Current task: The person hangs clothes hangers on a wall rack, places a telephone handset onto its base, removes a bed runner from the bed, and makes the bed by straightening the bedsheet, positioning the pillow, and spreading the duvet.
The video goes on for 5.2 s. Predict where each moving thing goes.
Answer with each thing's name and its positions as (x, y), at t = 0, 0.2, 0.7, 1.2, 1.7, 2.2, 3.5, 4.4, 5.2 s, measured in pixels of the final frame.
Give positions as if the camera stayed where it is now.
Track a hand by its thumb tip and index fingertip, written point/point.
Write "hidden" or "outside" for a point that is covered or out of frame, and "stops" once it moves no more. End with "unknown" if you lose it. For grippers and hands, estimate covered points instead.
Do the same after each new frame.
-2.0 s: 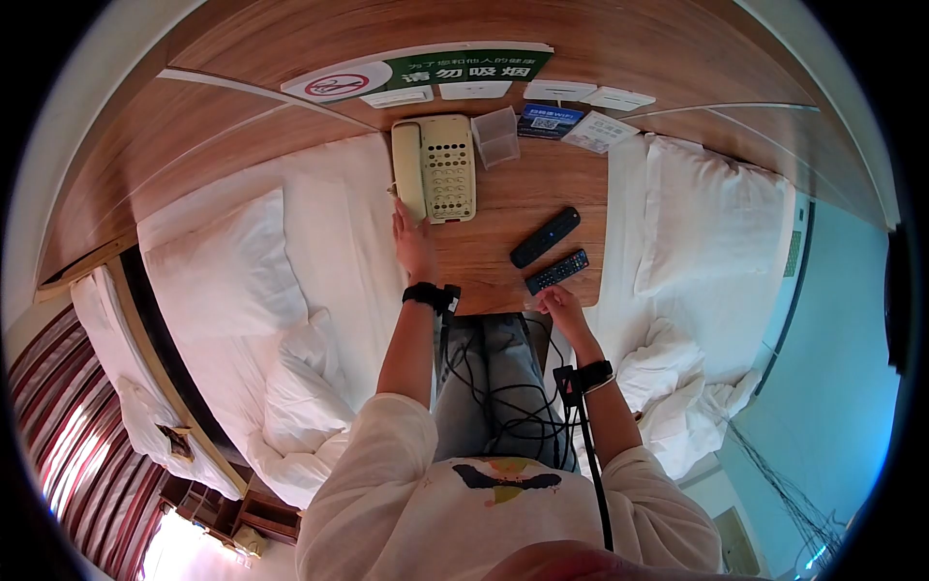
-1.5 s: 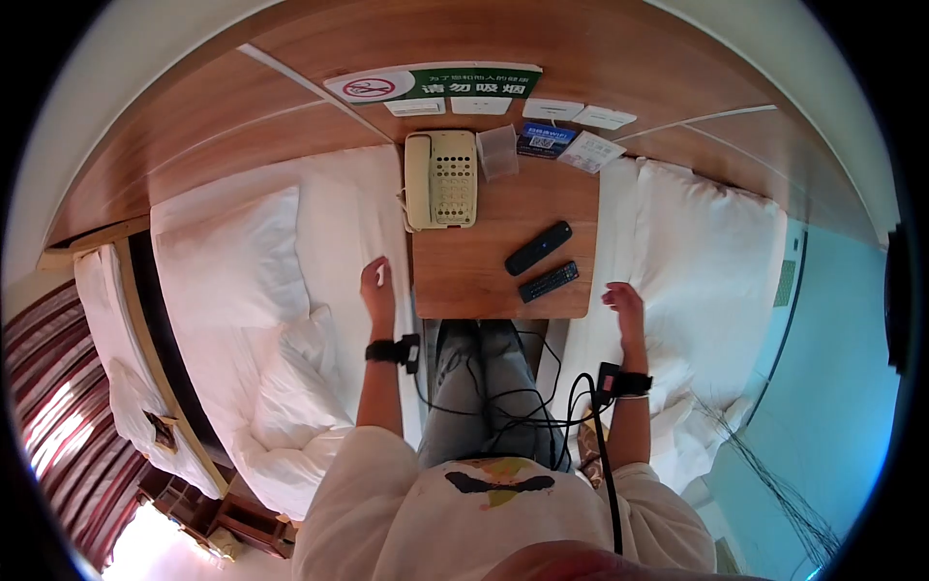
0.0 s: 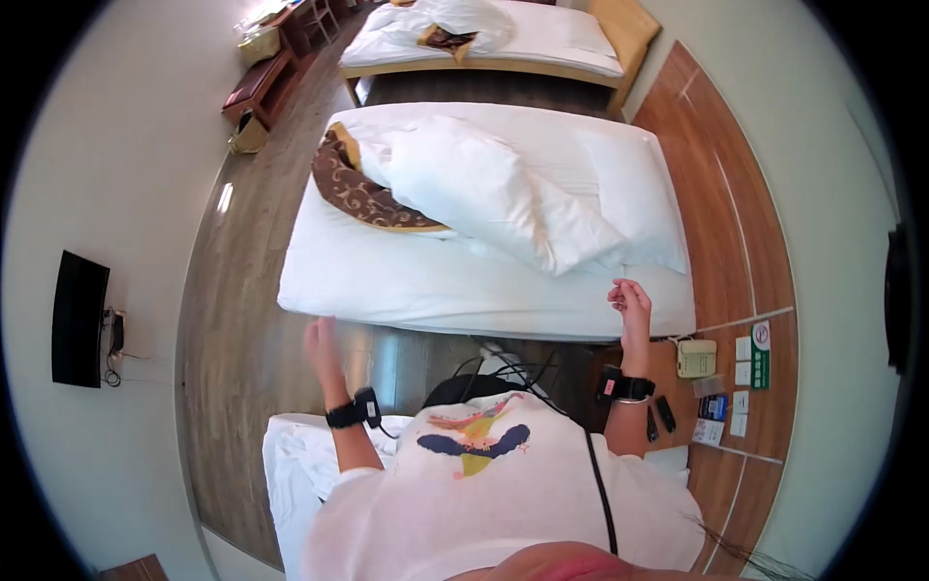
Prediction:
brown and gold bed runner: (447, 41) (447, 41) (447, 41) (447, 41) (447, 41) (447, 41) (447, 41) (447, 41) (449, 62)
left hand: (323, 324)/(331, 324) (289, 353)/(297, 352) (206, 409)/(212, 405) (151, 365)/(156, 362) (151, 228)/(156, 227) (166, 174)/(171, 173) (256, 45)/(259, 46) (341, 0)/(342, 2) outside/(370, 1)
right hand: (623, 279)/(614, 277) (551, 229)/(541, 232) (333, 149)/(328, 154) (257, 157)/(254, 162) (308, 131)/(307, 133) (294, 97)/(292, 98) (365, 26)/(365, 28) (410, 34)/(410, 37) (432, 60)/(433, 64)

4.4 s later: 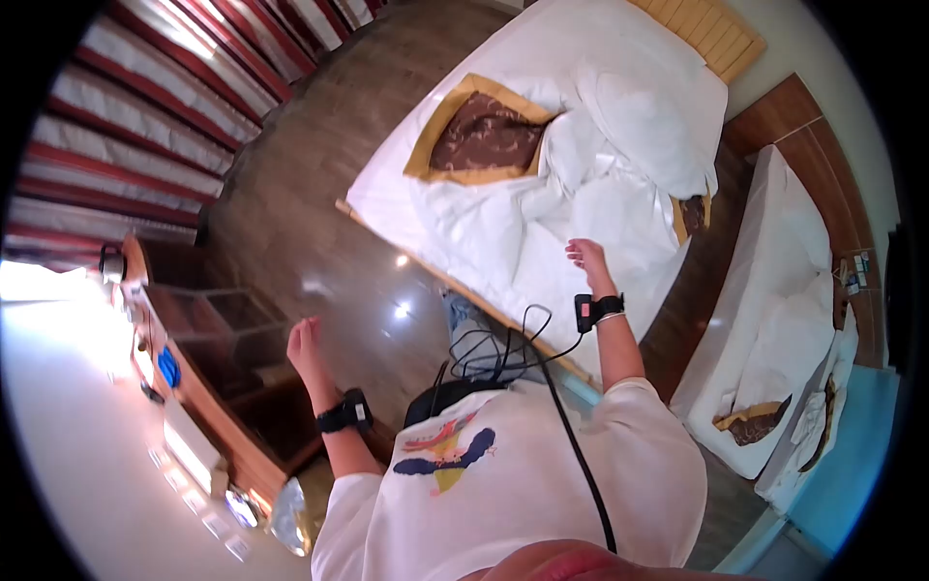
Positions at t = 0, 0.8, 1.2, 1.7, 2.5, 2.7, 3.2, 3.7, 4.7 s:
brown and gold bed runner: (482, 134) (495, 159) (481, 51) (386, 59) (119, 294) (101, 360) (120, 462) (147, 468) hidden
left hand: (301, 331)/(308, 327) (294, 236)/(300, 239) (363, 160)/(363, 139) (318, 28)/(332, 14) (95, 323)/(99, 315) (111, 364)/(109, 357) (134, 449)/(128, 438) (140, 471)/(141, 470) (164, 423)/(170, 422)
right hand: (570, 242)/(564, 244) (549, 224)/(552, 225) (414, 127)/(416, 125) (540, 147)/(557, 136) (299, 222)/(286, 218) (143, 266)/(137, 271) (116, 444)/(113, 445) (104, 444)/(105, 445) outside

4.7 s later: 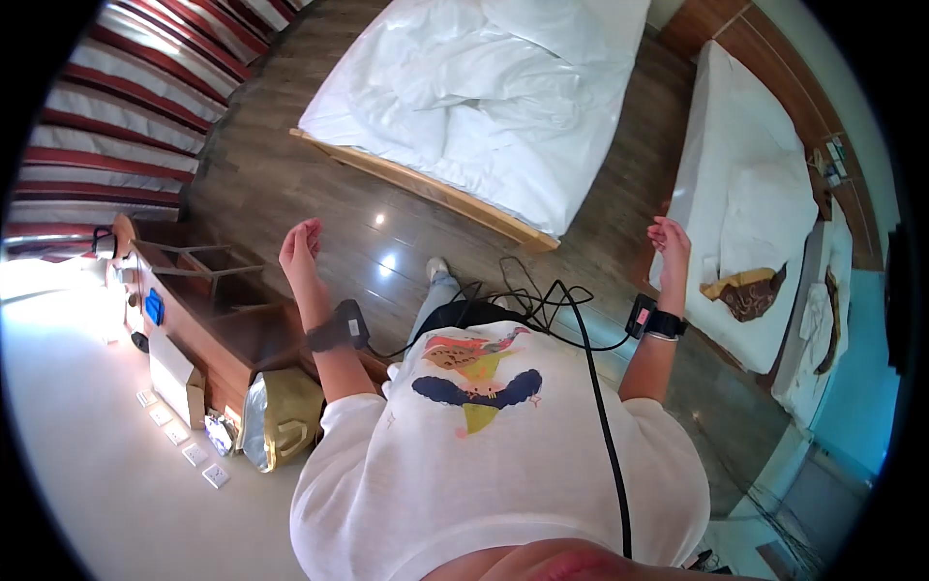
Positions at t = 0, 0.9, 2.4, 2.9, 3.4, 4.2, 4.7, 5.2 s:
white duvet: (486, 80) (486, 80) (515, 102) (563, 145) (550, 164) (536, 171) (529, 165) (613, 184)
left hand: (299, 222)/(308, 216) (359, 121)/(357, 128) (535, 141)/(534, 127) (644, 181)/(634, 155) (525, 82)/(533, 88) (480, 85)/(472, 96) (512, 113)/(498, 117) (747, 174)/(739, 169)
right hand: (671, 223)/(661, 220) (557, 139)/(567, 146) (561, 132)/(558, 125) (656, 194)/(643, 153) (640, 158)/(642, 148) (603, 154)/(607, 160) (611, 185)/(613, 185) (757, 210)/(758, 198)

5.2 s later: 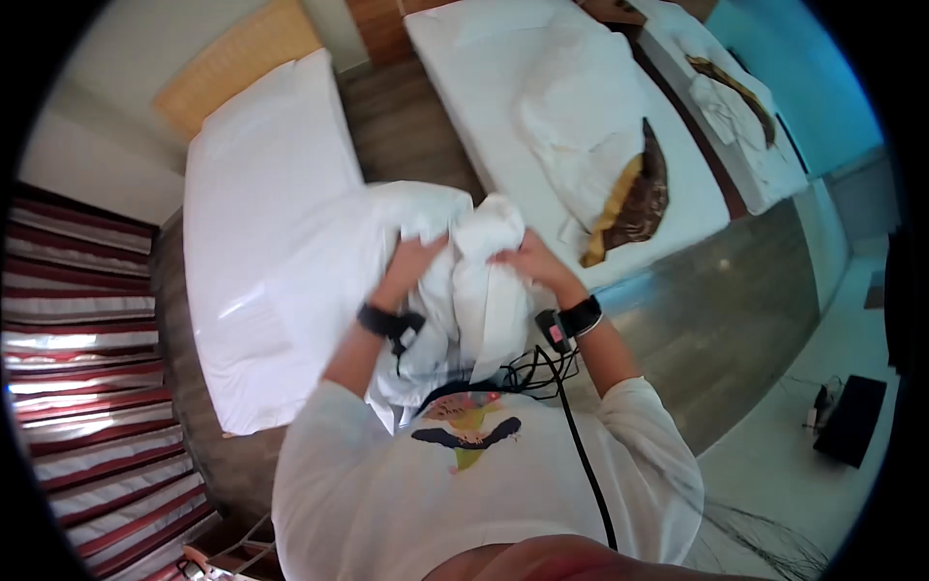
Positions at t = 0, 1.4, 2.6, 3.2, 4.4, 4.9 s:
white duvet: (428, 276) (583, 182) stops
white bedsheet: (261, 203) (261, 203) (305, 328) (277, 290) stops
left hand: (448, 237)/(444, 231) (314, 420)/(319, 416) (325, 417)/(334, 421) (317, 456)/(325, 456) (204, 485)/(209, 483) (184, 425)/(187, 426)
right hand: (494, 261)/(487, 240) (487, 290)/(483, 289) (410, 368)/(421, 368) (447, 370)/(450, 372) (273, 413)/(274, 412) (252, 433)/(254, 432)

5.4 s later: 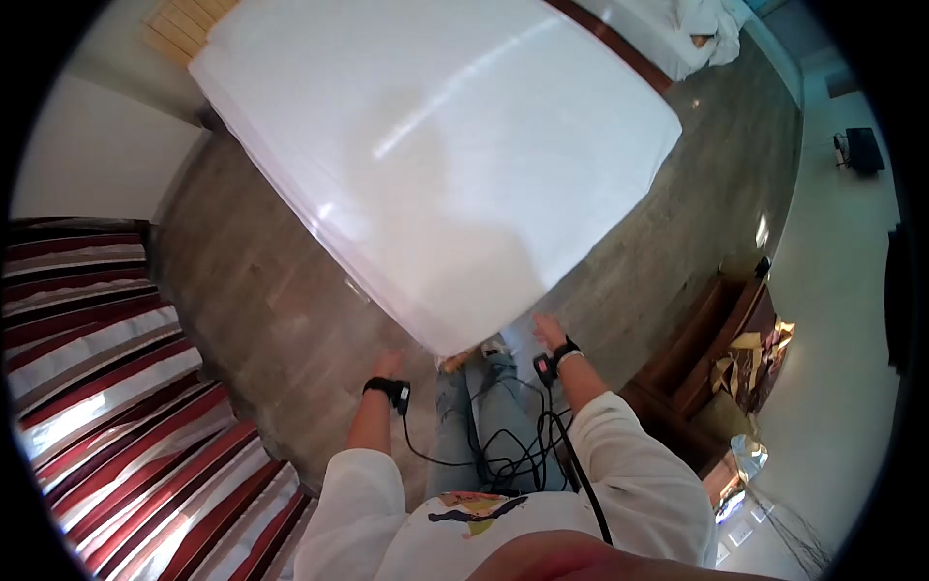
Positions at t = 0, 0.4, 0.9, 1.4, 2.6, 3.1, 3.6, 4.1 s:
white bedsheet: (450, 138) (444, 160) (412, 100) stops
left hand: (405, 343)/(402, 350) (419, 337)/(416, 341) (307, 385)/(317, 383) (200, 412)/(206, 406) (69, 227)/(72, 223) (103, 107)/(108, 106) (169, 87)/(172, 93) (180, 66)/(183, 70)
right hand: (530, 302)/(531, 309) (518, 294)/(519, 303) (612, 330)/(607, 332) (552, 279)/(536, 277) (201, 39)/(211, 38) (202, 58)/(214, 61) (226, 117)/(232, 121) (214, 75)/(214, 88)

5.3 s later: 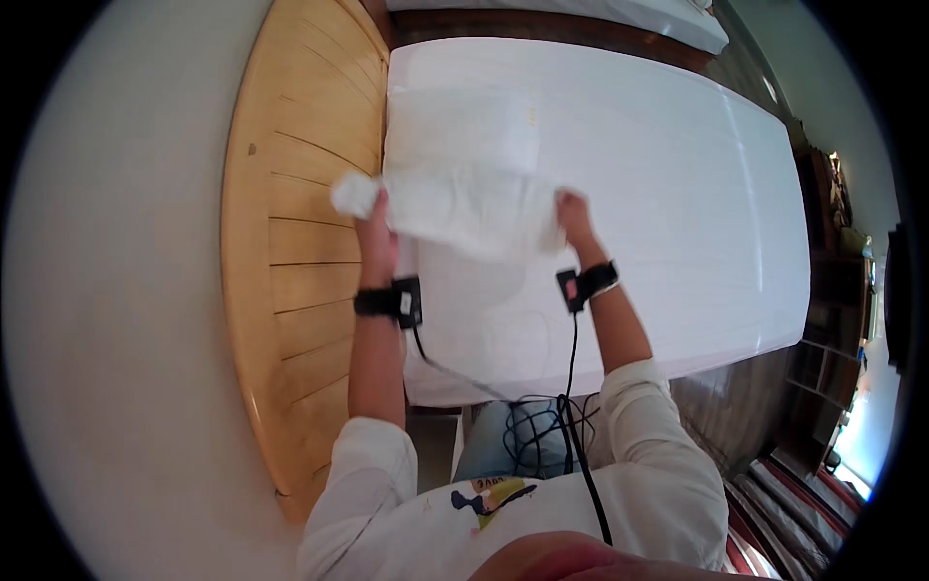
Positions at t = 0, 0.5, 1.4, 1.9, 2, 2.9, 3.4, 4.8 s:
white pillow: (462, 196) (467, 171) (456, 208) (467, 182) stops
left hand: (374, 180)/(369, 167) (385, 328)/(388, 328) (386, 345)/(392, 346) (359, 370)/(364, 364) (344, 385)/(349, 376) (623, 463)/(628, 453) (815, 413)/(810, 412) (863, 278)/(861, 279)
right hand: (565, 173)/(561, 183) (572, 292)/(576, 292) (545, 315)/(554, 321) (631, 329)/(625, 330) (687, 341)/(680, 339) (733, 541)/(734, 533) (743, 557)/(744, 552) (857, 400)/(856, 397)

